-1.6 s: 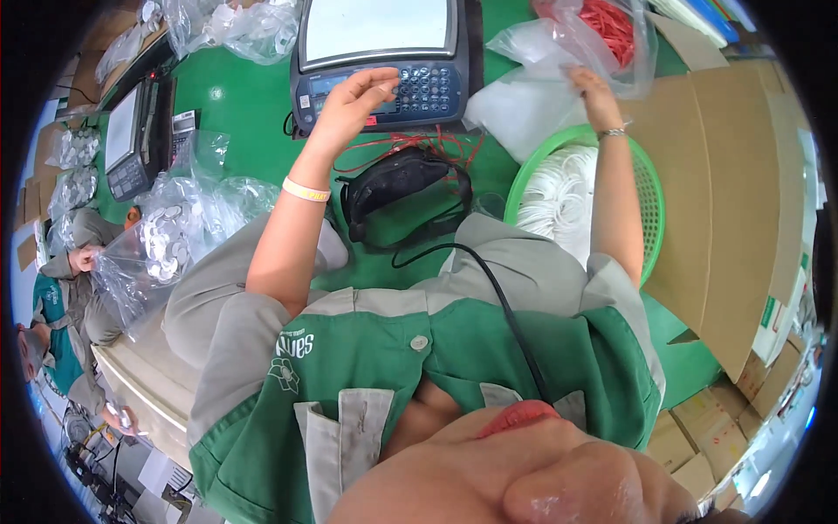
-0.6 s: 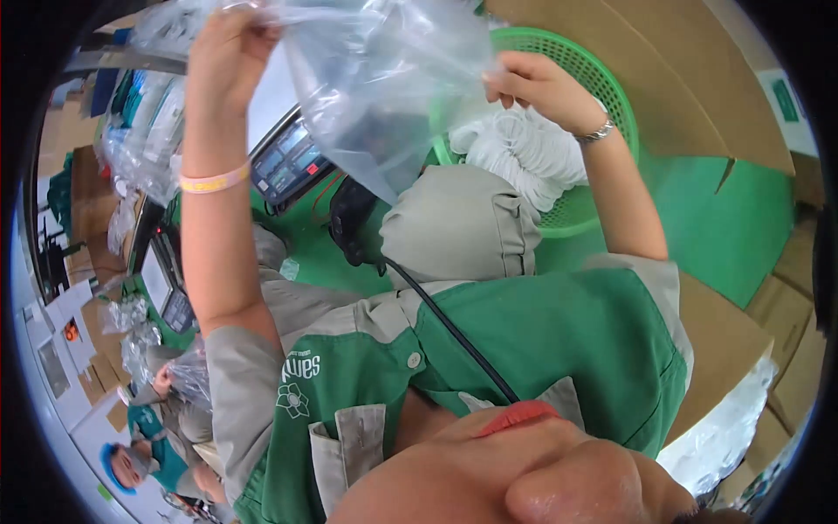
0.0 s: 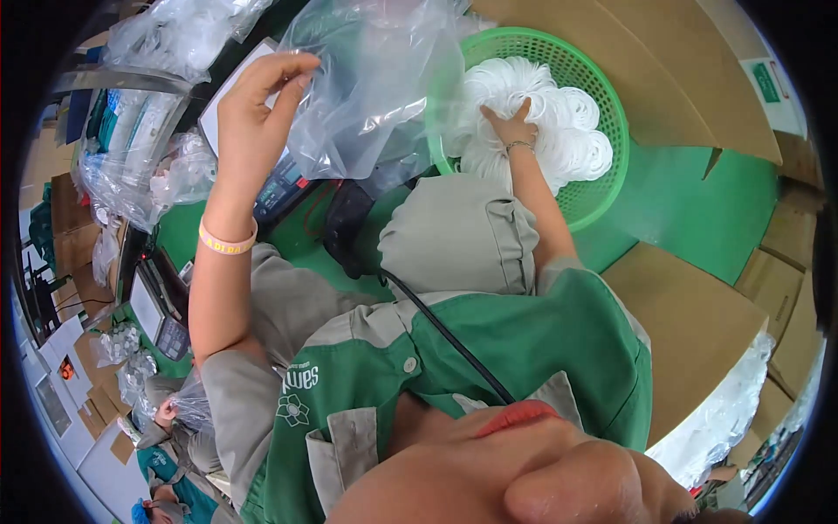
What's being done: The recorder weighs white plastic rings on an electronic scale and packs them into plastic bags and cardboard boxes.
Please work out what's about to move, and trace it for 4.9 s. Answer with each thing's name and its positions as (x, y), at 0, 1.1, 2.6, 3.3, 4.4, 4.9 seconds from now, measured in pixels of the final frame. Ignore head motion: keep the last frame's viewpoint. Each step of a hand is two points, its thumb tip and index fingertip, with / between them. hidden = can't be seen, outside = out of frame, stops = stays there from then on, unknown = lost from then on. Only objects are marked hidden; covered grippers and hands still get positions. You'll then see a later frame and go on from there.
clear plastic bag: (373, 85) (437, 73) (416, 92) (465, 57) (251, 72) (250, 98)
bunch of white plastic rings: (504, 105) (555, 4) (407, 116) hidden hidden hidden
bunch of white plastic rings: hidden hidden (540, 122) (422, 55) hidden hidden
left hand: (305, 79)/(310, 52) (399, 93)/outside (322, 93)/(311, 29) (370, 101)/outside (132, 137)/(120, 109) (107, 140)/(76, 154)
right hand: (489, 113)/(534, 102) (580, 3)/outside (528, 152)/(541, 127) (444, 76)/(423, 44) (163, 78)/(163, 69) (203, 7)/(200, 4)

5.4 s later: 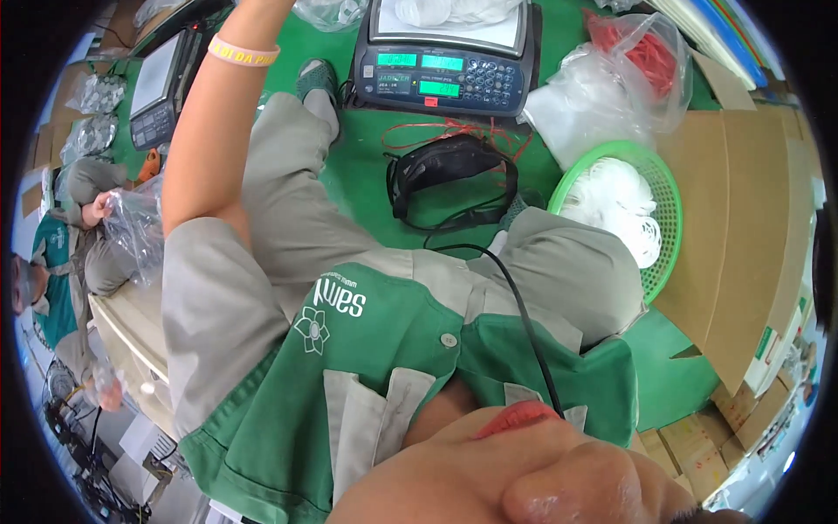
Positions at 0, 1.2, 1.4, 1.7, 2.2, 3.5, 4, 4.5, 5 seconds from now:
clear plastic bag: (452, 10) outside outside outside outside outside outside outside outside
crumpled clear plastic bag: hidden (260, 219) (260, 219) (286, 176) (204, 179) (217, 139) stops
bunch of white plastic rings: hidden hidden hidden hidden hidden hidden (607, 226) (662, 239) hidden
right hand: (615, 238)/(633, 229) (543, 149)/(558, 124) (527, 135)/(539, 108) (492, 126)/(502, 97) (465, 114)/(476, 85) (603, 222)/(629, 225) (599, 220)/(616, 223) (662, 243)/(674, 242) unknown

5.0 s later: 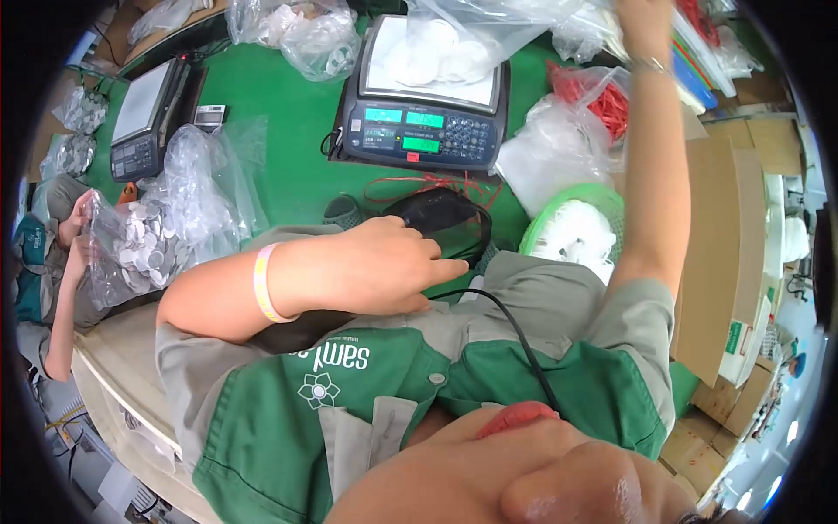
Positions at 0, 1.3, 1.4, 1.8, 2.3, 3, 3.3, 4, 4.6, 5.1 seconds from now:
clear plastic bag: (465, 37) (450, 50) (450, 50) (450, 50) (450, 50) (452, 29) (442, 55) (442, 55) (442, 55) (457, 40)
small bunch of white plastic rings: hidden hidden (595, 239) (603, 252) (638, 140) (604, 72) (581, 38) (601, 163) (577, 163) hidden
left hand: (413, 306)/(455, 268) (429, 273)/(454, 236) (420, 274)/(445, 237) (418, 293)/(450, 256) (411, 302)/(448, 265) (402, 307)/(444, 266) (397, 317)/(438, 275) (413, 302)/(448, 266) (409, 309)/(447, 271) (435, 216)/(484, 151)
right hand: outside (617, 389)/(626, 387) (590, 240)/(598, 243) (602, 252)/(605, 261) (660, 147)/(652, 143) outside (603, 37)/(592, 27) (582, 141)/(575, 139) (564, 138)/(561, 136) outside

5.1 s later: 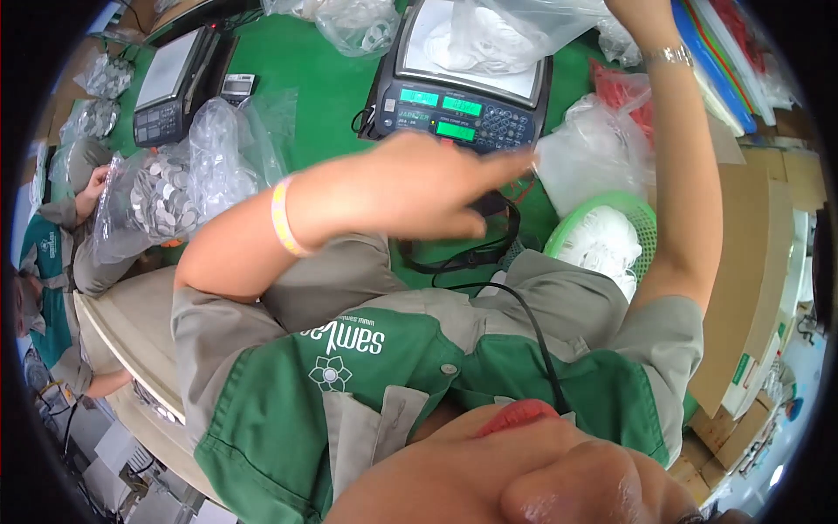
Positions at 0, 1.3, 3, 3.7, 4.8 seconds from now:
clear plastic bag: (504, 33) (472, 61) (303, 25) stops
bunch of red ties: (520, 187) (520, 187) (459, 175) (511, 90) (481, 69)
left hand: (466, 220)/(524, 157) outside outside (537, 128)/(555, 103) (489, 25)/(489, 20)
right hand: outside (433, 184)/(432, 177) (476, 182)/(485, 175) (525, 95)/(515, 86) (492, 114)/(482, 97)

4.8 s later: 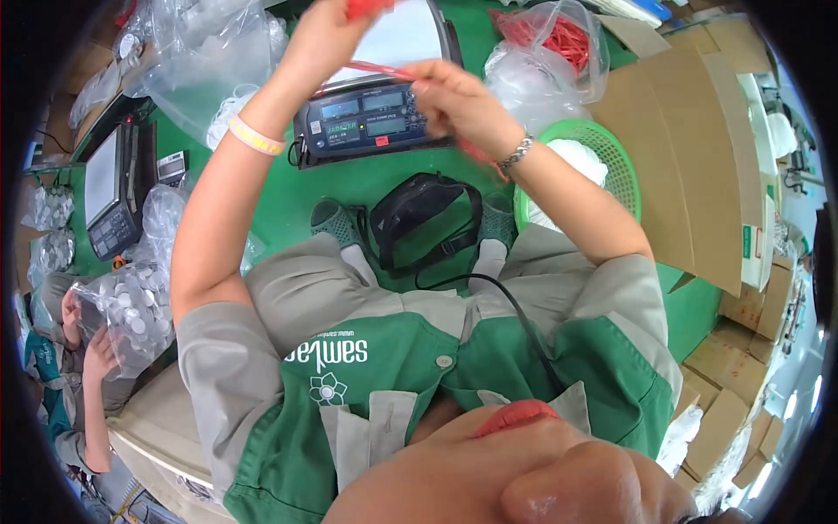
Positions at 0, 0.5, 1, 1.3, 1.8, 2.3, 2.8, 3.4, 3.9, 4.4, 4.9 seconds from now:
clear plastic bag: hidden hidden hidden hidden (518, 106) (533, 98) (558, 123) (538, 157) (595, 188) (533, 112) (598, 149)
bunch of red ties: (386, 52) (497, 84) (582, 41) (572, 42) hidden hidden hidden hidden hidden hidden hidden
left hand: (380, 10)/(380, 6) (483, 97)/(478, 68) (412, 55)/(415, 52) (426, 49)/(432, 50) (431, 59)/(436, 57) (425, 80)/(433, 75) (554, 119)/(559, 99) (567, 121)/(549, 113) (571, 112)/(598, 125) (506, 45)/(530, 47) (570, 116)/(585, 113)
right hand: (413, 90)/(399, 79) (510, 94)/(504, 105) (582, 38)/(583, 49) (566, 46)/(584, 66) (518, 136)/(515, 132) (577, 93)/(574, 93) (655, 78)/(649, 74) (585, 142)/(584, 149) (642, 135)/(640, 144) (553, 171)/(571, 145) (535, 166)/(539, 147)

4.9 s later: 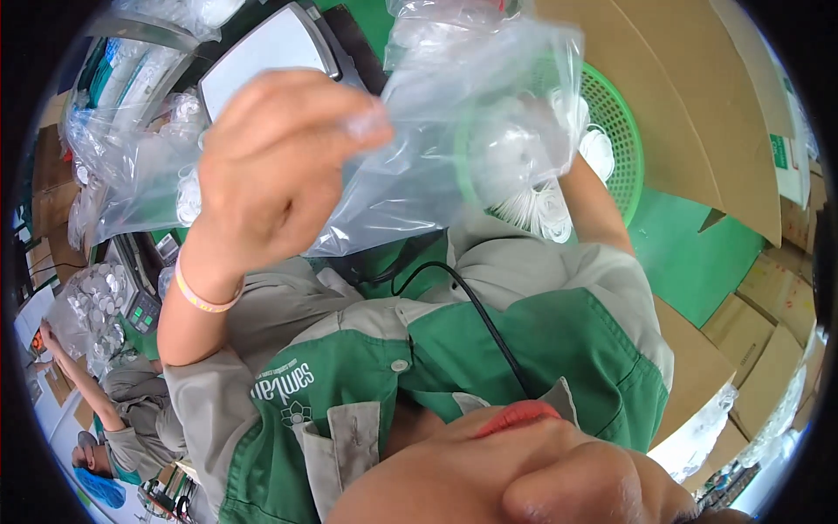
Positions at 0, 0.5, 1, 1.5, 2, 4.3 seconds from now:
clear plastic bag: (439, 144) (389, 112) (400, 98) (434, 99) (378, 123) hidden
bunch of white plastic rings: hidden (566, 112) (615, 111) (585, 51) (423, 103) hidden
left hand: (343, 141)/(356, 126) (294, 81)/(309, 72) (352, 69)/(369, 35) (416, 92)/(439, 16) (327, 60)/outside unknown
right hand: (505, 117)/(506, 93) (535, 123)/(544, 99) (627, 125)/(627, 116) (612, 86)/(601, 38) (435, 86)/(422, 72) (526, 162)/(536, 131)

